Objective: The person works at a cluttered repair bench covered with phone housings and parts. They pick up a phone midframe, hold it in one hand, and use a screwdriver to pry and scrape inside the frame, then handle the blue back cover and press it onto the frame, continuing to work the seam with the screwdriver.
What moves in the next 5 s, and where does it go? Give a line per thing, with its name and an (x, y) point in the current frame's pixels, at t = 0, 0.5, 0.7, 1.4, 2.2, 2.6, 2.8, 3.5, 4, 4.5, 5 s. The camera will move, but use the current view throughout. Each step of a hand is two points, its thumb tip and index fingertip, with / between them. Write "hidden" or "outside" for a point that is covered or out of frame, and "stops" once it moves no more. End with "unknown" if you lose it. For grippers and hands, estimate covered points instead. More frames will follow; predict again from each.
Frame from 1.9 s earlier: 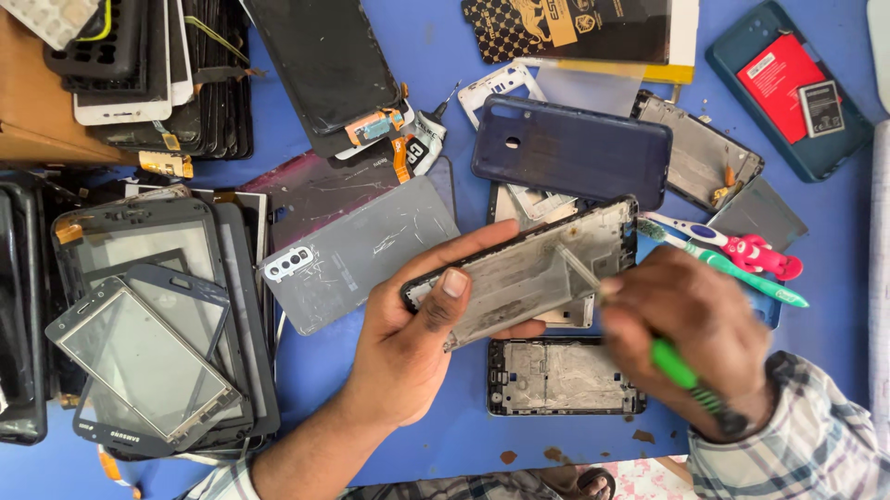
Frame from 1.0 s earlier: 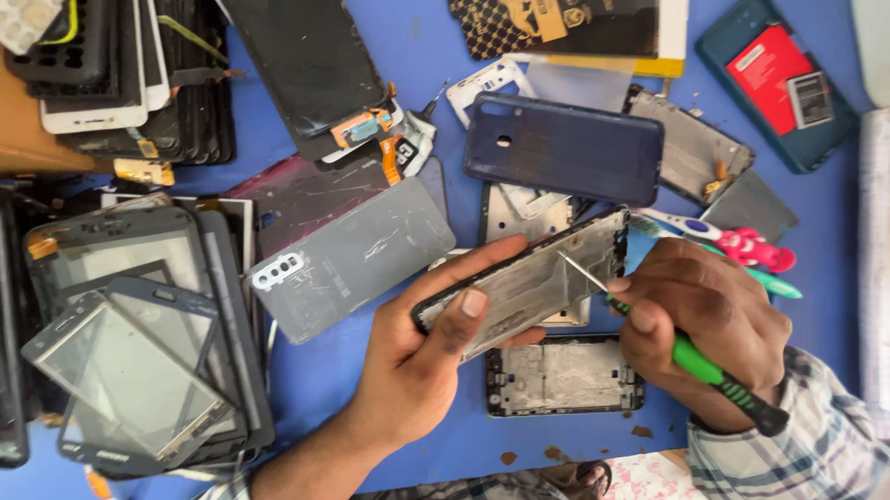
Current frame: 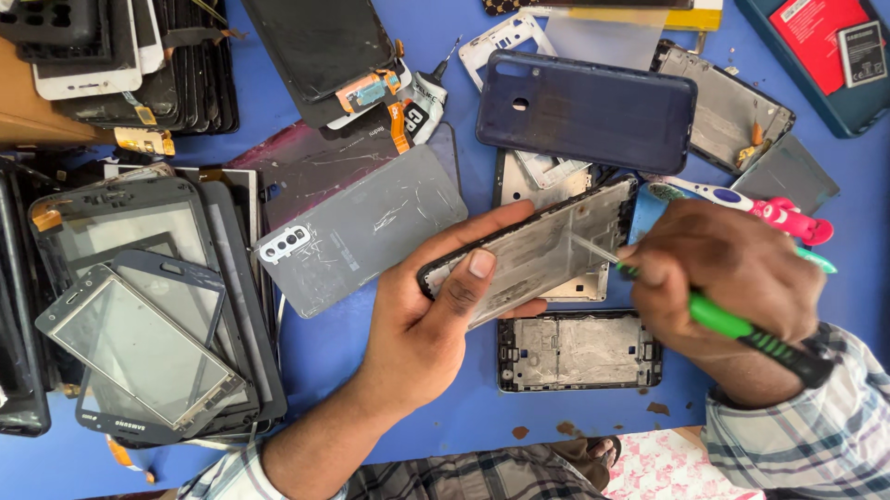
silver phone midframe with black rim: (531, 256) (532, 256) (531, 256) (539, 242) (539, 219) (542, 220) (542, 221) (536, 245) stops
green and black screwdriver: (694, 307) (700, 311) (694, 314) (698, 306) (639, 314) (630, 322) (634, 319) (801, 234) (784, 231) (759, 234) (730, 300)
left hand: (484, 254)/(523, 213) (480, 253)/(522, 213) (478, 253)/(520, 213) (472, 242)/(519, 200) (448, 237)/(511, 192) (452, 242)/(515, 193) (450, 245)/(513, 194) (439, 247)/(499, 205) (426, 244)/(507, 203) (419, 239)/(515, 196) (422, 240)/(515, 198)
right hand: (657, 226)/(665, 246) (648, 239)/(661, 250) (640, 242)/(655, 253) (636, 247)/(653, 250) (560, 286)/(602, 261) (557, 295)/(598, 271) (564, 285)/(604, 261) (884, 258)/(792, 167) (799, 200)/(781, 158) (755, 201)/(733, 176) (724, 273)/(675, 252)

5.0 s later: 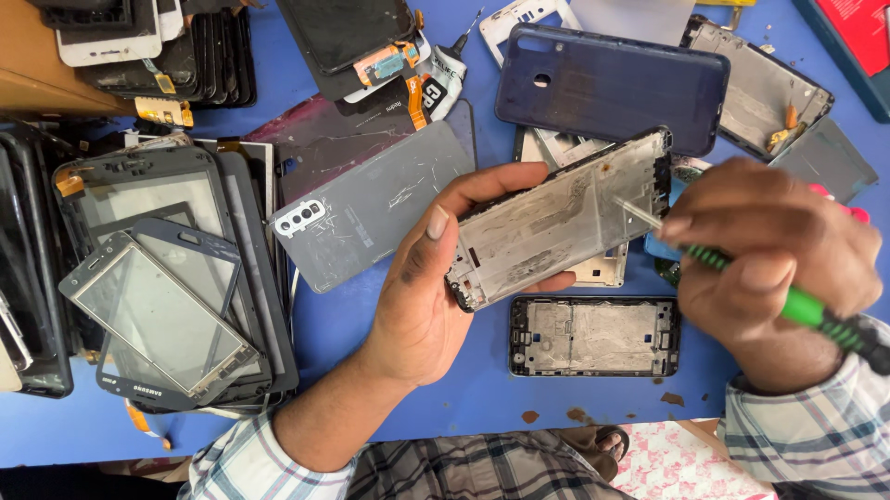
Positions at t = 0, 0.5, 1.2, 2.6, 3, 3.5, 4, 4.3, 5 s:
silver phone midframe with black rim: (559, 219) (561, 206) (570, 193) (581, 197) (582, 198) (584, 199) (583, 194) (580, 194) (545, 189)
green and black screwdriver: (756, 283) (663, 325) (658, 313) (649, 307) (673, 307) (654, 299) (664, 293) (671, 300) (797, 234)
left hand: (436, 212)/(533, 175) (452, 217)/(526, 176) (476, 246)/(535, 185) (512, 301)/(571, 213) unknown
right hand: (752, 253)/(699, 234) (605, 291)/(599, 275) (605, 271)/(599, 263) (581, 306)/(587, 273) (608, 292)/(605, 266) (590, 304)/(593, 265) (601, 287)/(599, 259) (621, 295)/(609, 263) (803, 204)/(786, 166)

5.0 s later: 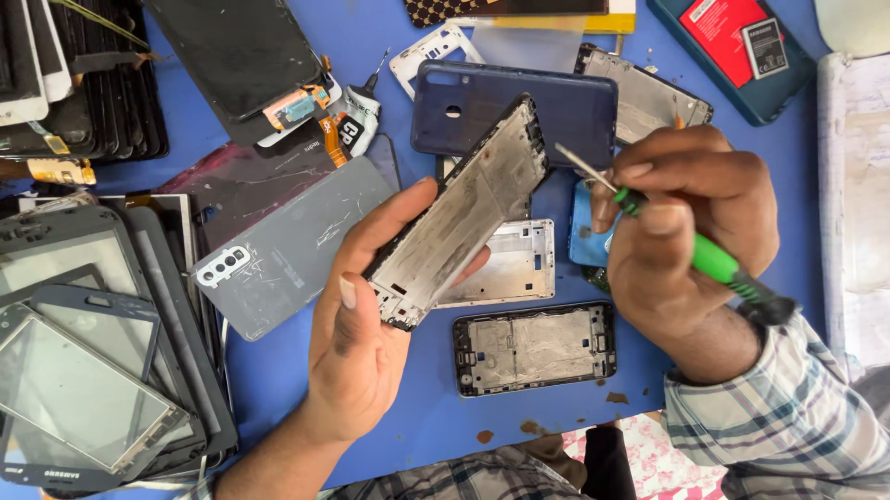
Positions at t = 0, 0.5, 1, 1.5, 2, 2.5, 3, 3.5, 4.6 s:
silver phone midframe with black rim: (456, 214) (461, 204) (464, 206) (460, 222) (456, 230) (458, 231) stops
green and black screwdriver: (676, 235) (544, 298) (582, 257) (588, 263) (583, 277) (587, 274) (580, 281) stops
left hand: (345, 283)/(420, 192) (316, 242)/(421, 171) (325, 244)/(427, 176) (324, 252)/(425, 187) (365, 245)/(432, 196) stops
right hand: (672, 208)/(661, 175) (491, 268)/(506, 258) (519, 234)/(539, 218) (521, 232)/(541, 224) (521, 233)/(540, 236) (522, 242)/(543, 239) (520, 238)/(539, 242) stops

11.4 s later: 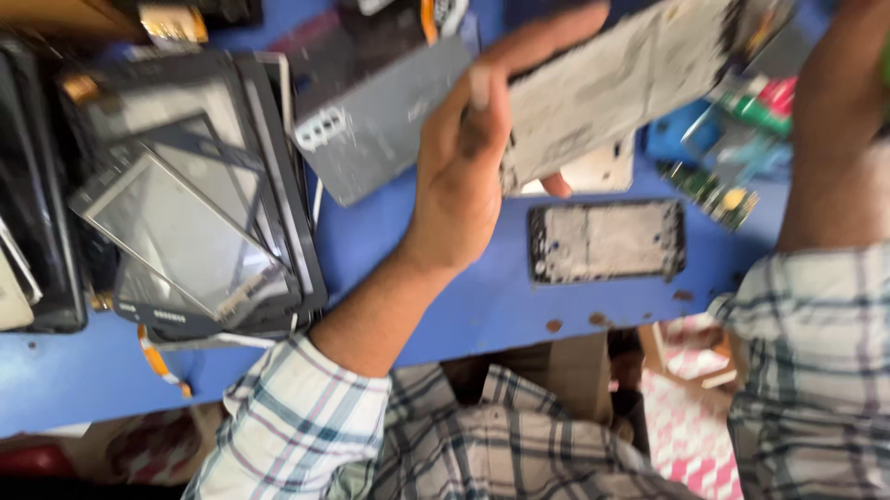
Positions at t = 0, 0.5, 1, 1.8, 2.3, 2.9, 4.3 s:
silver phone midframe with black rim: (619, 86) (599, 45) (594, 64) (585, 36) (586, 37) (584, 41) (580, 49)
green and black screwdriver: (883, 76) (737, 95) (721, 144) (637, 205) (626, 205) (645, 196) (651, 186)
left hand: (481, 93)/(560, 46) (466, 74)/(552, 14) (474, 82)/(549, 41) (472, 105)/(533, 34) (477, 102)/(530, 30) (477, 105)/(540, 45) (473, 116)/(535, 59)
right hand: outside (662, 33)/(686, 18) (626, 89)/(640, 84) (556, 170)/(589, 160) (551, 173)/(586, 157) (554, 177)/(591, 152) (558, 161)/(590, 138)

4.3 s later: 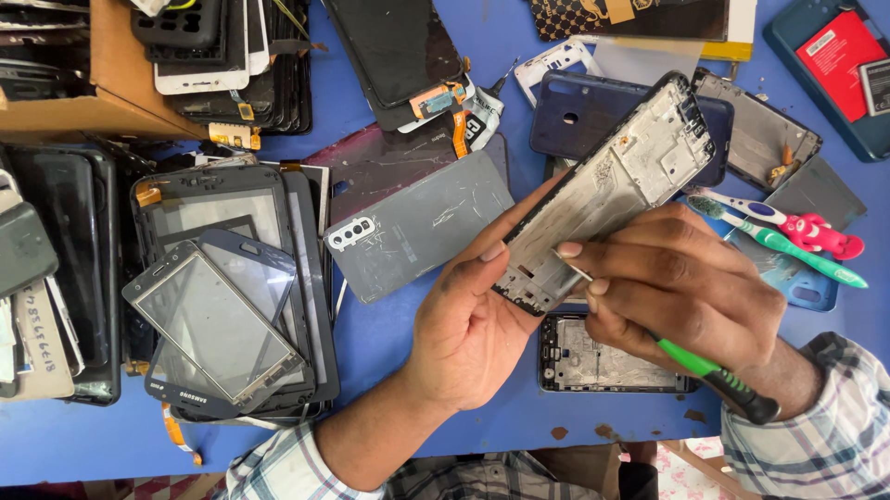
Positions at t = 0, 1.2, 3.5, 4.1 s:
silver phone midframe with black rim: (601, 196) (595, 195) (669, 223) (653, 310)
green and black screwdriver: (662, 342) (692, 316) (774, 172) (783, 211)
left hand: (492, 251)/(558, 189) (478, 248)/(547, 178) outside (655, 312)/(672, 246)
right hand: (573, 293)/(604, 288) (609, 262)/(648, 257) (746, 123)/(726, 121) (712, 168)/(734, 167)

